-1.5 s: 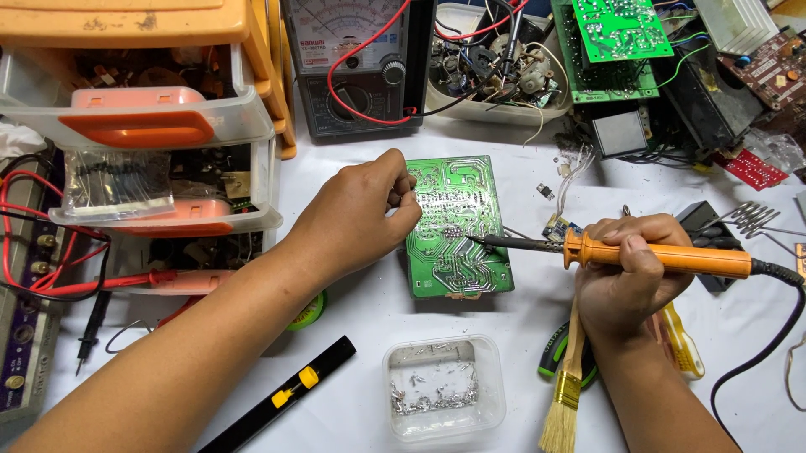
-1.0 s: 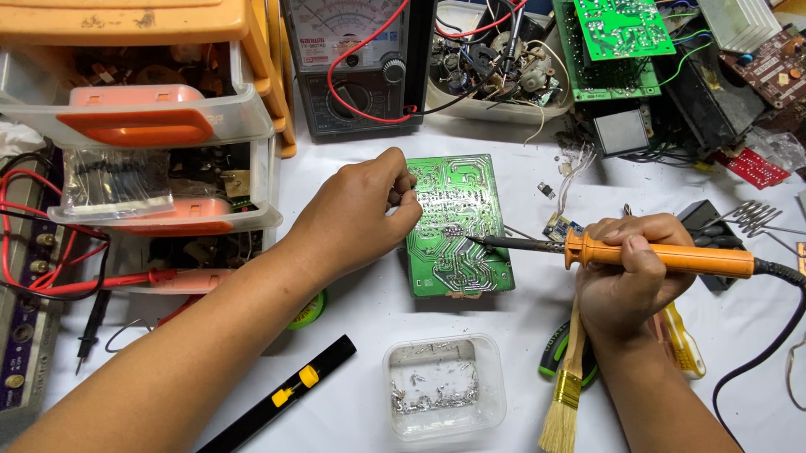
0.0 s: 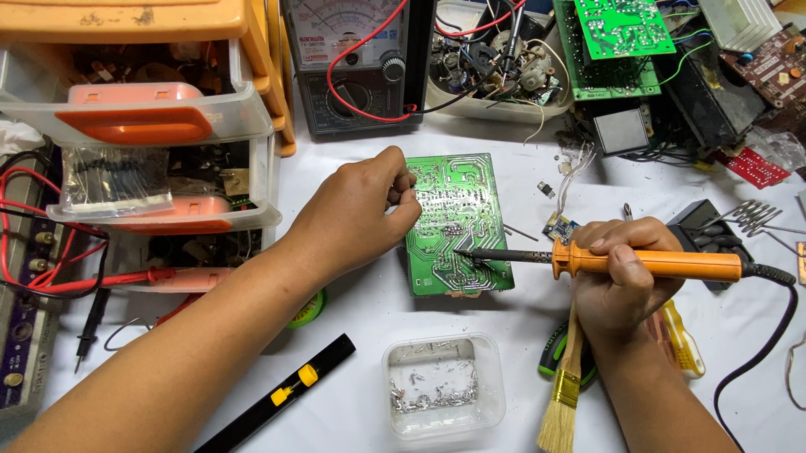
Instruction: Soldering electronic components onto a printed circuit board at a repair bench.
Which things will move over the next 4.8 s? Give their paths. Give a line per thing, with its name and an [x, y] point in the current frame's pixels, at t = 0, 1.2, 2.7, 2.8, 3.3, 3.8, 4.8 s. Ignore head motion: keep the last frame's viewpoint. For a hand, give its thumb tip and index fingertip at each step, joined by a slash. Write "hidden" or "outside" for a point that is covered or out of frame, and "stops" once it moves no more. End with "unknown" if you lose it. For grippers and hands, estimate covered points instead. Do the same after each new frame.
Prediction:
orange soldering iron: [600, 260] [594, 253] [594, 254] [594, 254] [592, 253] [592, 254] [592, 237]
right hand: [615, 253]/[603, 252] [610, 247]/[600, 246] [609, 250]/[597, 247] [610, 248]/[597, 246] [607, 247]/[596, 245] [608, 248]/[598, 246] [611, 220]/[597, 231]

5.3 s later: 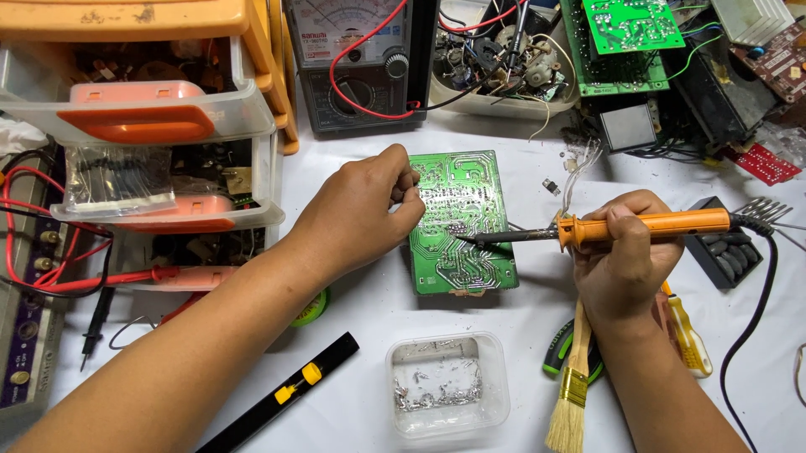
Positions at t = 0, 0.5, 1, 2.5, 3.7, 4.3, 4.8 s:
left hand: [411, 196]/[403, 189] [419, 205]/[414, 195] [421, 227]/[415, 222] [423, 229]/[418, 223] [421, 220]/[409, 213] stops
right hand: [616, 216]/[608, 226] [624, 222]/[609, 228] [623, 224]/[609, 227] [617, 224]/[600, 229] [613, 228]/[601, 229] [613, 232]/[604, 233] [615, 235]/[605, 235]

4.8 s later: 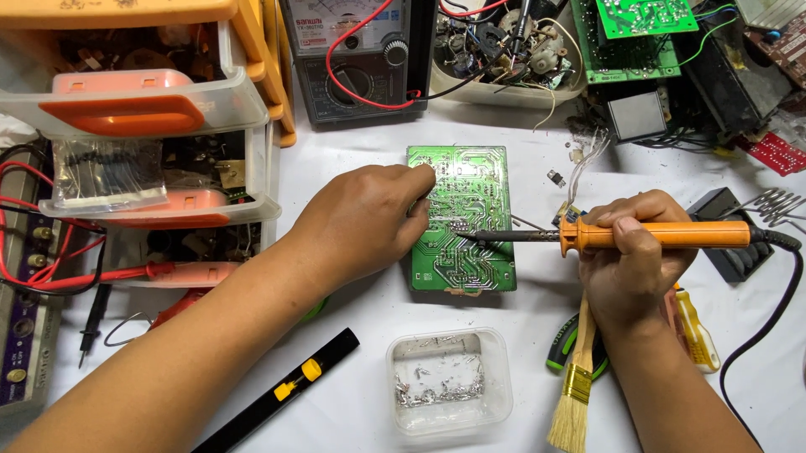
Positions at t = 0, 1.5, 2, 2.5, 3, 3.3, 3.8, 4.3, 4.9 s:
orange soldering iron: [603, 237] [615, 261] [611, 266] stops
right hand: [622, 228]/[612, 228] [636, 256]/[621, 254] [629, 259]/[616, 258] [626, 265]/[614, 260] stops

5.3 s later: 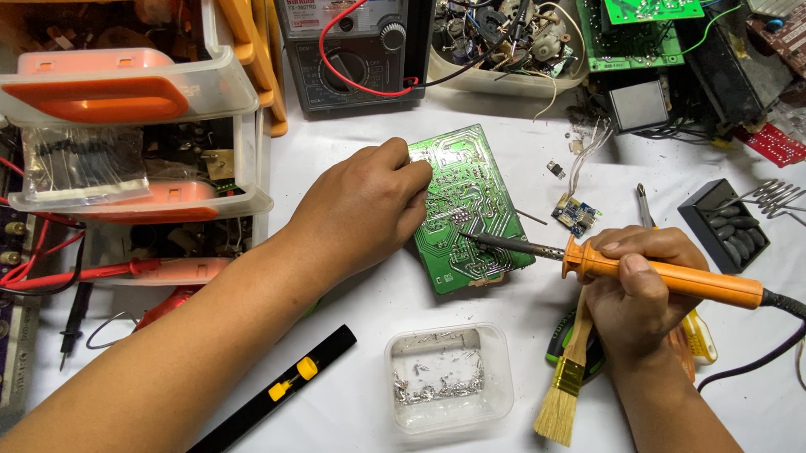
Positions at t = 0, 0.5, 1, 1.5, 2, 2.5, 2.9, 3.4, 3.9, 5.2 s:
orange soldering iron: [608, 267] [612, 262] [612, 263] [611, 262] [608, 270] [604, 272] [606, 274] [610, 273] [605, 269] [628, 274]
right hand: [627, 264]/[617, 260] [630, 259]/[620, 258] [632, 260]/[620, 259] [631, 261]/[618, 257] [623, 268]/[612, 260] [622, 272]/[609, 262] [625, 275]/[611, 265] [627, 272]/[613, 264] [623, 269]/[610, 262] [650, 273]/[631, 265]

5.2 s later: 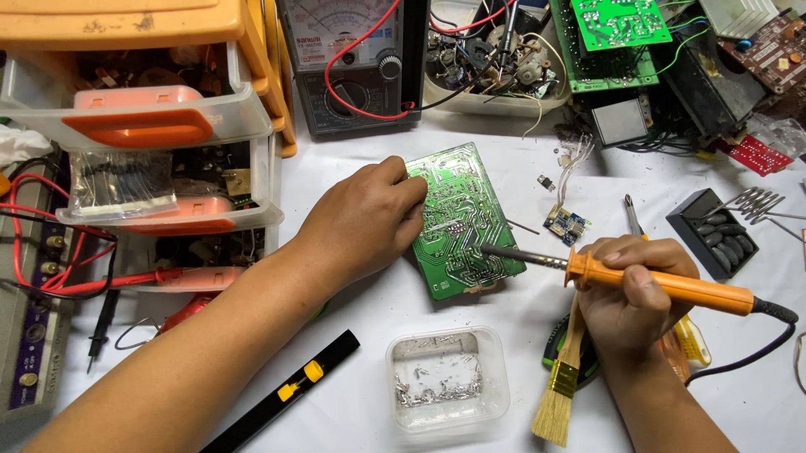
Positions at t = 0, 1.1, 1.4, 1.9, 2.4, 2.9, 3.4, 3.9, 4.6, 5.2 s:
orange soldering iron: [612, 277] [637, 244] [634, 237] [653, 212] outside outside outside outside outside outside
left hand: [416, 208]/[405, 208] [418, 189]/[409, 185] [424, 190]/[417, 184] [428, 201]/[416, 195] [429, 199]/[419, 197] [429, 203]/[423, 205] [428, 199]/[424, 202] [429, 200]/[426, 201] [424, 194]/[418, 192] [411, 180]/[402, 184]
right hand: [631, 275]/[614, 269] [657, 245]/[639, 240] [661, 235]/[641, 233] [659, 214]/[647, 199] outside outside outside outside outside [542, 287]/[548, 258]

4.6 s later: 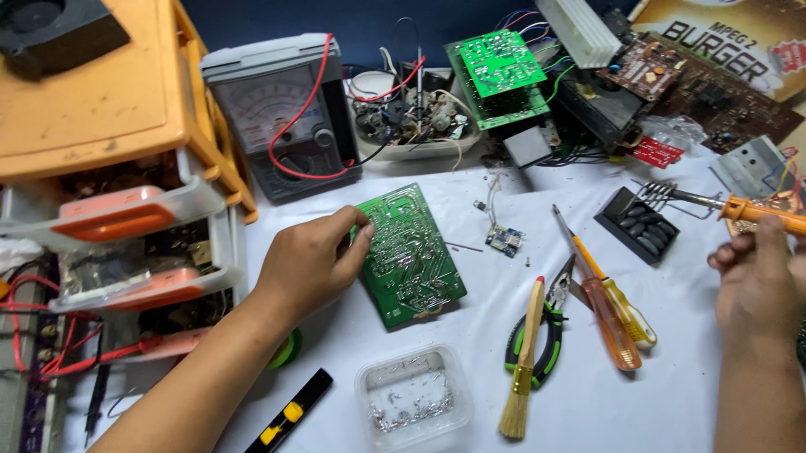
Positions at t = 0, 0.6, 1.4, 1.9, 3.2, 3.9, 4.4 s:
orange soldering iron: [752, 211] [696, 208] stops
left hand: [367, 235]/[363, 234] [355, 226]/[348, 230] [352, 217]/[349, 221] [354, 219]/[351, 226] [360, 228]/[358, 236] [340, 212]/[335, 219] [344, 219]/[335, 224]
right hand: [773, 221]/[766, 225] [481, 297]/[483, 271] [452, 307]/[466, 302] [451, 313]/[464, 305] [448, 322]/[461, 312] [452, 317]/[461, 302] [446, 327]/[462, 302]

